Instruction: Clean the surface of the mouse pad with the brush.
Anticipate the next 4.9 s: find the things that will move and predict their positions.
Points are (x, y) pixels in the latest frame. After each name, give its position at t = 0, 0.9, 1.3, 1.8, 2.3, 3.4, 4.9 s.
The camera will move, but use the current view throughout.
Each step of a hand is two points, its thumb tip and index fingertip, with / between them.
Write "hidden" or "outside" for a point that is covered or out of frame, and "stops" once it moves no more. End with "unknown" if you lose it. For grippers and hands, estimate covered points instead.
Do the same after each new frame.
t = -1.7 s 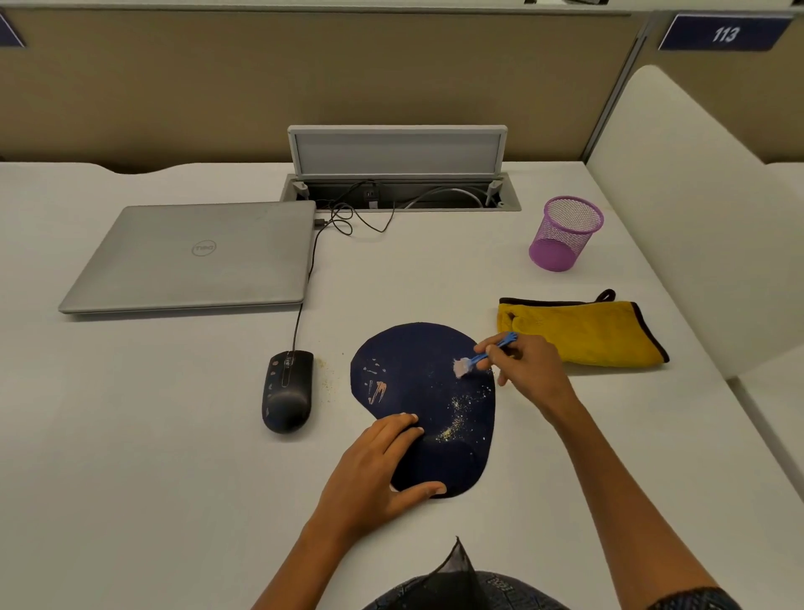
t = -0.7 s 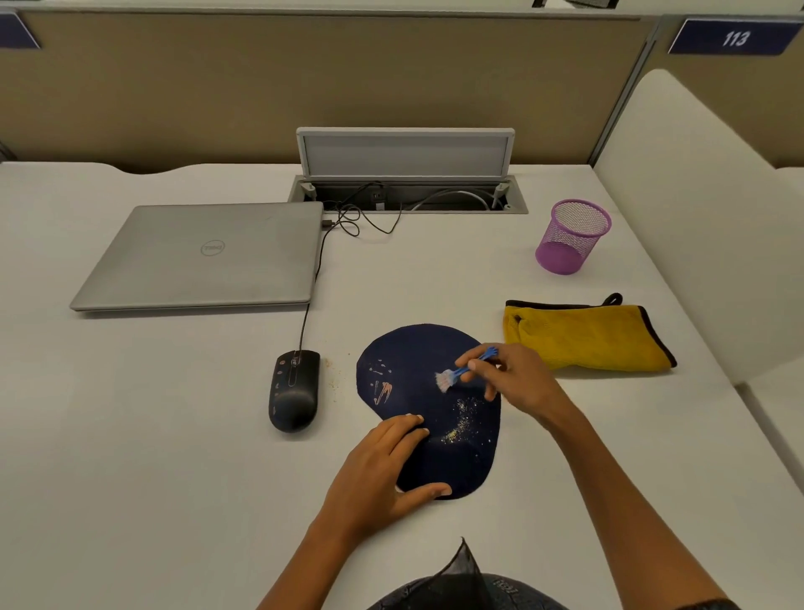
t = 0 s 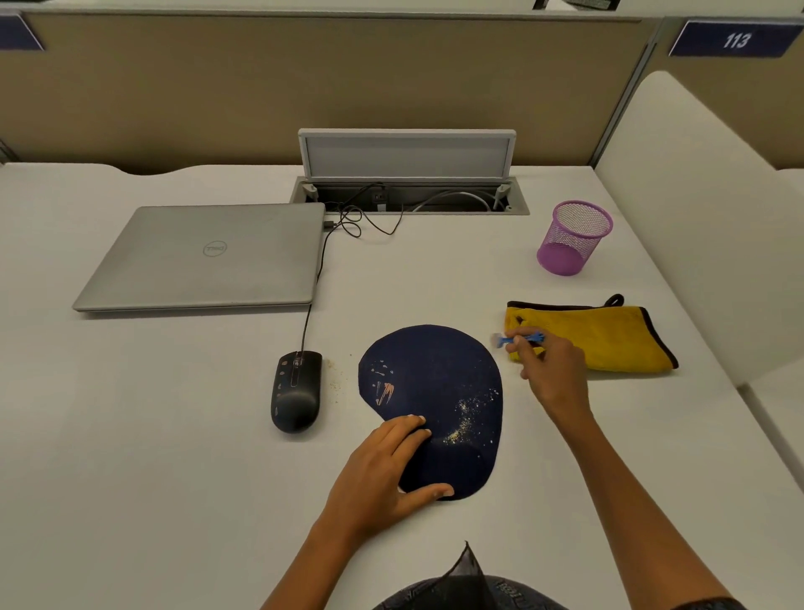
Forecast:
small blue brush: (516, 340) (500, 343) (482, 347) (489, 342) (499, 337) (485, 351) (502, 361)
right hand: (519, 335)/(512, 334) (498, 342)/(494, 333) (491, 345)/(484, 336) (493, 340)/(484, 331) (494, 338)/(486, 327) (492, 343)/(482, 342) (503, 360)/(492, 352)

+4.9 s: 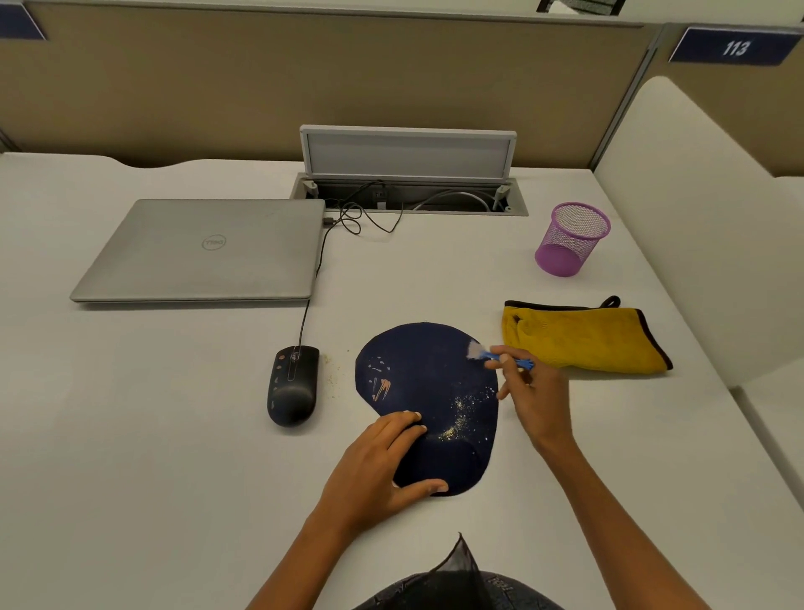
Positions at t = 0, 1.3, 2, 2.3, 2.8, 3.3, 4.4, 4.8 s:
small blue brush: (499, 358) (520, 367) (486, 381) (496, 378) (510, 380) (485, 384) (536, 385) (535, 394)
right hand: (500, 358)/(489, 350) (523, 364)/(521, 360) (497, 374)/(489, 370) (504, 375)/(493, 370) (517, 371)/(514, 364) (492, 373)/(482, 375) (535, 367)/(530, 373) (537, 371)/(530, 381)

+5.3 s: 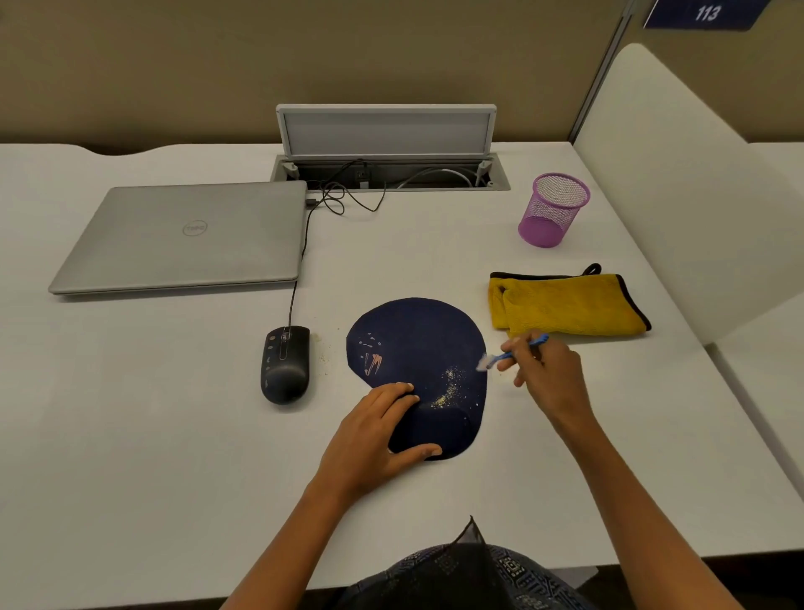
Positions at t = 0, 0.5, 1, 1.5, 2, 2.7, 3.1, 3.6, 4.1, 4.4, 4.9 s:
small blue brush: (509, 353) (510, 350) (499, 352) (504, 356) (497, 355) (453, 378) (442, 382) (439, 384) (443, 377) (474, 370) (468, 371)
left hand: (438, 445)/(417, 397) (438, 445)/(417, 397) (438, 445)/(416, 397) (438, 445)/(417, 397) (439, 445)/(417, 396) (438, 442)/(412, 389) (439, 442)/(403, 378) stops
right hand: (516, 335)/(507, 346) (510, 332)/(502, 342) (508, 332)/(498, 344) (502, 335)/(491, 347) (500, 335)/(492, 346) (456, 363)/(453, 371) (441, 371)/(434, 379) (440, 373)/(430, 382) (445, 370)/(436, 377) (473, 357)/(465, 366) (465, 355)/(456, 364)

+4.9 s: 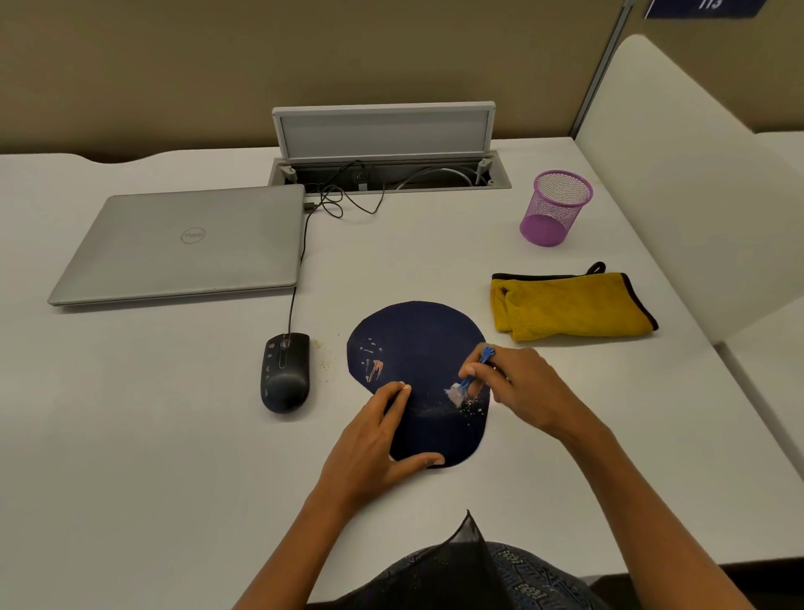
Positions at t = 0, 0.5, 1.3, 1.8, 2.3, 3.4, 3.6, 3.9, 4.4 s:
small blue brush: (470, 377) (452, 382) (458, 374) (459, 373) (447, 385) (496, 375) (501, 370) (507, 376) (502, 377)
right hand: (466, 361)/(458, 370) (449, 358)/(449, 366) (452, 358)/(450, 369) (451, 366)/(445, 367) (444, 375)/(436, 377) (496, 365)/(498, 367) (490, 364)/(487, 367) (502, 369)/(502, 364) (491, 376)/(487, 371)

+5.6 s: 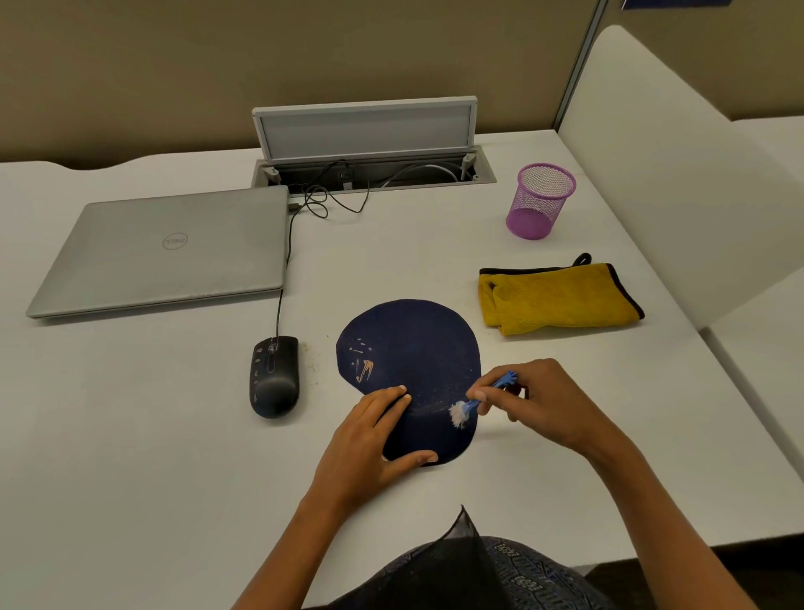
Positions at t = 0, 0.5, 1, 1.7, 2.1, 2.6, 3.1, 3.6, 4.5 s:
small blue brush: (481, 399) (490, 387) (467, 390) (436, 394) (471, 367) (459, 385) (478, 379) (505, 375) (499, 384)
left hand: (433, 451)/(408, 394) (433, 446)/(405, 395) (432, 446)/(395, 374) (430, 438)/(390, 373) (431, 437)/(391, 371) (428, 438)/(399, 375) (427, 437)/(411, 399) stops
right hand: (477, 389)/(470, 392) (484, 380)/(477, 383) (465, 381)/(457, 382) (436, 389)/(423, 389) (466, 358)/(460, 361) (463, 380)/(455, 378) (479, 374)/(471, 368) (502, 373)/(499, 367) (493, 381)/(486, 379)

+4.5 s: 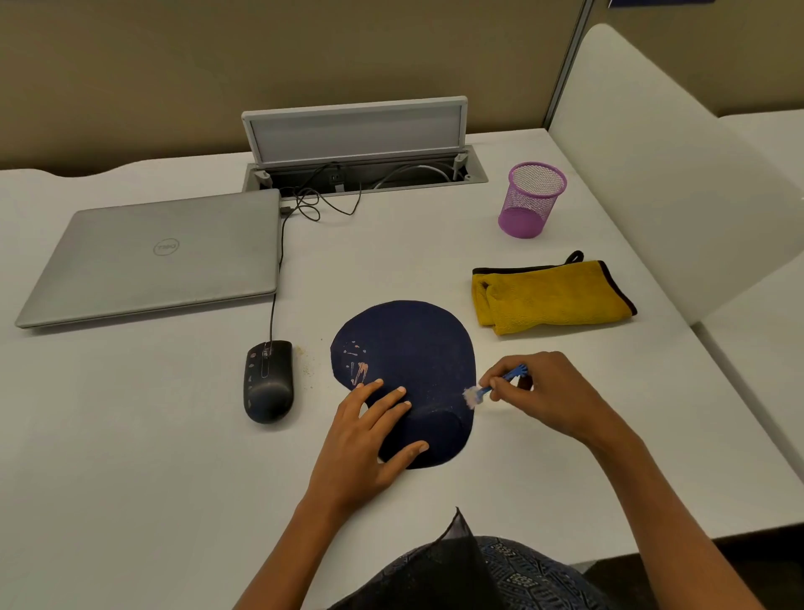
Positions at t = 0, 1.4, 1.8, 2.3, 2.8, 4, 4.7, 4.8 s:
small blue brush: (494, 384) (474, 387) (477, 391) (486, 391) (482, 389) (483, 360) (447, 381) (483, 355)
right hand: (487, 381)/(481, 379) (470, 382)/(460, 382) (471, 383)/(463, 386) (479, 384)/(474, 381) (473, 382)/(468, 384) (480, 357)/(481, 346) (453, 369)/(447, 363) (482, 351)/(482, 342)

